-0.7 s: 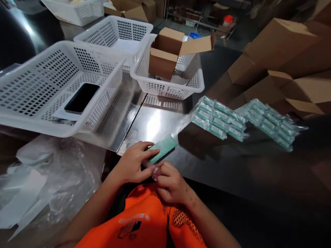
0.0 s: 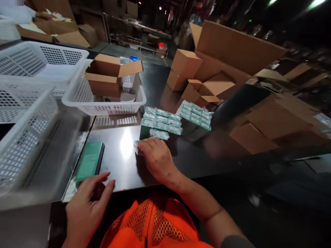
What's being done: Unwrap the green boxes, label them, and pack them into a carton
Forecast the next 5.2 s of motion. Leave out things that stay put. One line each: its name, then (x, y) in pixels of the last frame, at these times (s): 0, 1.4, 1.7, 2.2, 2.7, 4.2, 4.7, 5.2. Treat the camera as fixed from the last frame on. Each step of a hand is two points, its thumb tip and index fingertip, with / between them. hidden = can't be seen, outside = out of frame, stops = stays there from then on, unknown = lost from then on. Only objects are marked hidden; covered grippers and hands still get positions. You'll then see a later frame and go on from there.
green box: (141, 147) (156, 181) (164, 173) (158, 168) (112, 162) hidden hidden (110, 157)
green box: (159, 136) (159, 136) (159, 136) (159, 136) (159, 136) hidden hidden (141, 205)
crumpled clear plastic wrap: hidden hidden hidden hidden (133, 188) hidden hidden (160, 225)
left hand: (113, 178)/(108, 171) (147, 171)/(158, 168) (153, 172)/(159, 173) (155, 177)/(160, 172) (112, 167)/(108, 159) unknown
right hand: (143, 150)/(139, 147) (168, 195)/(173, 196) (164, 191)/(169, 182) (158, 188)/(169, 198) (144, 200)/(146, 207) unknown

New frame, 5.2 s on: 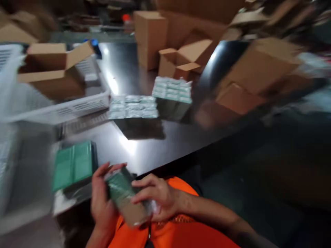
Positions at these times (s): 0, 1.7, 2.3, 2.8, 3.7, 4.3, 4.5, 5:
green box: (127, 198) (144, 197) (151, 187) (154, 192) (158, 191) (134, 166) (101, 188) (102, 156)
crumpled clear plastic wrap: (153, 207) hidden (171, 202) (182, 213) (186, 213) (152, 177) (125, 193) (120, 165)
left hand: (112, 179)/(116, 167) (149, 208)/(147, 191) (149, 197)/(146, 192) (145, 198)/(147, 201) (168, 213)/(159, 186) (135, 222)/(137, 236) (107, 226)/(97, 222) outside

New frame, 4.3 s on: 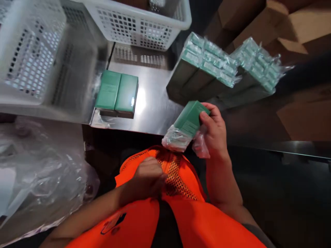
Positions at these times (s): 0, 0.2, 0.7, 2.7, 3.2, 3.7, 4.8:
green box: (186, 125) (150, 128) (144, 99) hidden hidden (134, 88) (134, 88)
green box: (185, 70) (185, 70) hidden hidden hidden (193, 59) (185, 129)
crumpled clear plastic wrap: (201, 145) (172, 145) (160, 118) hidden hidden hidden hidden
left hand: (163, 171)/(159, 180) (140, 160)/(135, 152) (116, 201)/(115, 199) unknown
right hand: (195, 113)/(195, 108) (161, 106)/(162, 102) (142, 88)/(156, 72) unknown

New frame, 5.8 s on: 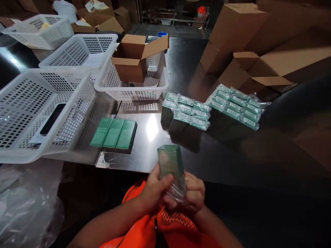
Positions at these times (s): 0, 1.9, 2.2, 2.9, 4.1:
green box: (171, 170) (139, 136) stops
green box: (180, 123) (168, 146) (164, 157) (177, 158) (179, 151)

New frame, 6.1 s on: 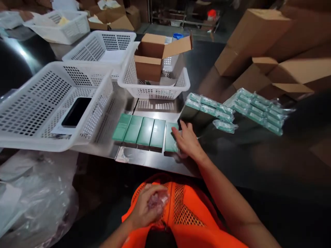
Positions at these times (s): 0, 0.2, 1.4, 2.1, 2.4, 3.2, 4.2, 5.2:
green box: (222, 130) (222, 130) (224, 145) (202, 155) (211, 150) (209, 154) (203, 160) (183, 136)
left hand: (165, 205)/(165, 201) (166, 204)/(155, 216) unknown
right hand: (171, 129)/(177, 121) (161, 154)/(172, 125) (230, 154)/(224, 140) (216, 171)/(208, 165) (213, 162)/(207, 157) (218, 171)/(214, 161) (209, 172)/(211, 151) (175, 152)/(179, 135)

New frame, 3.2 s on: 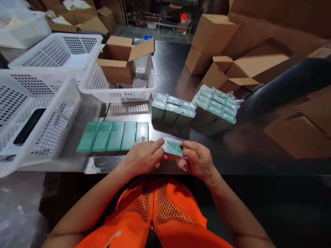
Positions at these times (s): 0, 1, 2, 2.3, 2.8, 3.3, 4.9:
green box: (88, 136) (88, 136) (88, 136) (87, 134) (80, 142) (87, 144) (87, 144)
green box: (102, 136) (102, 136) (102, 136) (102, 136) (94, 143) (98, 145) (98, 145)
green box: (115, 136) (115, 136) (115, 136) (115, 136) (107, 144) (112, 146) (112, 146)
green box: (129, 135) (129, 135) (129, 135) (129, 135) (120, 145) (138, 155) (138, 155)
green box: (142, 133) (142, 133) (142, 133) (142, 133) (133, 146) (162, 164) (162, 164)
green box: (173, 149) (174, 155) (155, 136) (152, 137) (147, 146) (158, 155) hidden
left hand: (161, 154)/(160, 154) (158, 161)/(161, 156) (105, 157)/(92, 146) (98, 144)/(71, 132) (88, 150)/(73, 143) unknown
right hand: (178, 165)/(178, 155) (176, 167)/(179, 146) (148, 152)/(152, 134) (144, 150)/(149, 137) (136, 169)/(142, 148) (190, 125)/(186, 117) unknown

